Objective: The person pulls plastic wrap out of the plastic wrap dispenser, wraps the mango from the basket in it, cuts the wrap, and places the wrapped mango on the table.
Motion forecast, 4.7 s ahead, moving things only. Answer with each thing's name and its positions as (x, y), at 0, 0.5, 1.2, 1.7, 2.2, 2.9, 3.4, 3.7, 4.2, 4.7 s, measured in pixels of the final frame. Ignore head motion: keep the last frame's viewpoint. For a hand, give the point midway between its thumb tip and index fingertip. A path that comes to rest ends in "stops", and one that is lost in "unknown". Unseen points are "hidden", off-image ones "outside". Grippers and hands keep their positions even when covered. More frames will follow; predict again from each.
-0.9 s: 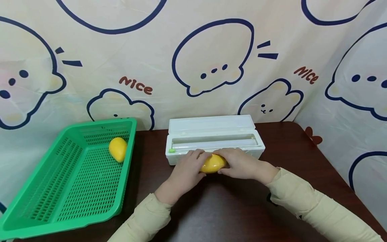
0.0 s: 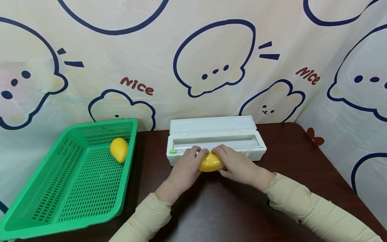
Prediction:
yellow mango: (210, 162) (209, 161) (210, 162) (210, 164) (211, 165) (211, 167) (211, 169) stops
clear plastic wrap sheet: (211, 159) (210, 159) (211, 160) (211, 161) (211, 162) (212, 164) (213, 165) stops
left hand: (200, 162) (198, 162) (198, 164) (198, 166) (198, 167) (198, 169) (199, 172) (200, 171) (205, 172) (202, 170)
right hand: (211, 161) (212, 161) (214, 163) (214, 164) (214, 165) (214, 166) (216, 168) (216, 169) (215, 169) (217, 166)

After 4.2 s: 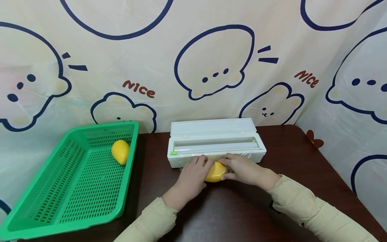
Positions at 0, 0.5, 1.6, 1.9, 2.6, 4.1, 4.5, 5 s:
yellow mango: (213, 172) (213, 171) (213, 169) (213, 168) (210, 165) stops
clear plastic wrap sheet: (216, 167) (215, 167) (214, 166) (213, 165) (211, 162) stops
left hand: (205, 173) (203, 171) (203, 171) (204, 169) (200, 166) stops

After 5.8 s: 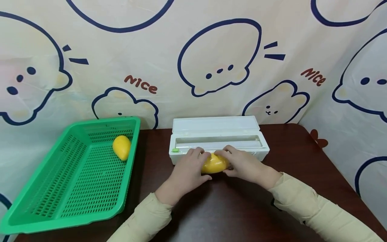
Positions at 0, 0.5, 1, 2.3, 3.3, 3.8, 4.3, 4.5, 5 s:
yellow mango: (213, 163) (215, 163) (215, 163) (213, 165) (213, 168) (213, 169) stops
clear plastic wrap sheet: (215, 161) (217, 160) (217, 160) (215, 161) (214, 164) (213, 164) (211, 166) (212, 167) (215, 170)
left hand: (205, 166) (203, 165) (199, 163) (198, 167) (199, 171) stops
right hand: (215, 163) (215, 163) (216, 162) (217, 165) (217, 168) (217, 168) stops

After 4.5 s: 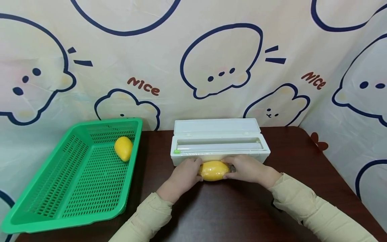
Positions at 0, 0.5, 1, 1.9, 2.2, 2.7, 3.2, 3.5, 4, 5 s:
green sliding cutter tab: (177, 151) (177, 151) (177, 151) (174, 150) (175, 150) (178, 152) (204, 150) (217, 150) (226, 150) (244, 149)
left hand: (198, 172) (199, 172) (178, 150) (177, 153) stops
right hand: (219, 170) (220, 171) (207, 154) (174, 153) (174, 153) (179, 150) (203, 151) (215, 150) (223, 150) (242, 151)

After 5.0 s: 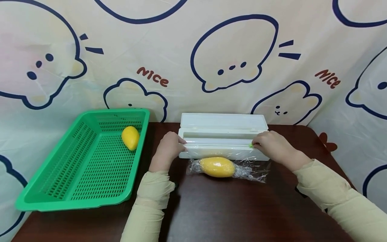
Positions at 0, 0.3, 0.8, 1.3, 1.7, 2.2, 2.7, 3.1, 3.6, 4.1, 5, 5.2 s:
green sliding cutter tab: (251, 146) (259, 145) (266, 146) (271, 146) stops
left hand: (181, 147) (181, 148) (182, 147) (181, 147) (182, 147) (182, 144) (201, 151) (199, 153) (203, 157) (207, 158) (204, 166) (204, 168)
right hand: (249, 147) (257, 147) (264, 146) (269, 147) (270, 148) (240, 153) (236, 152) (236, 153) (228, 155) (222, 160) (225, 169) (226, 165)

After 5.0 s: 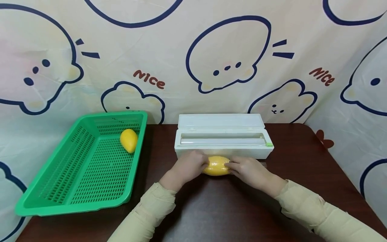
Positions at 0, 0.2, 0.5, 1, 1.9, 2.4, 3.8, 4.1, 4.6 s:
yellow mango: (216, 166) (218, 166) (218, 165) (217, 166) (218, 161) (217, 161) (210, 161) (213, 163) (218, 164)
left hand: (202, 166) (202, 168) (202, 168) (200, 169) (200, 164) (200, 156) (195, 152) (199, 154) (204, 155)
right hand: (223, 169) (224, 165) (226, 166) (220, 170) (223, 165) (220, 165) (225, 160) (226, 158) (223, 157)

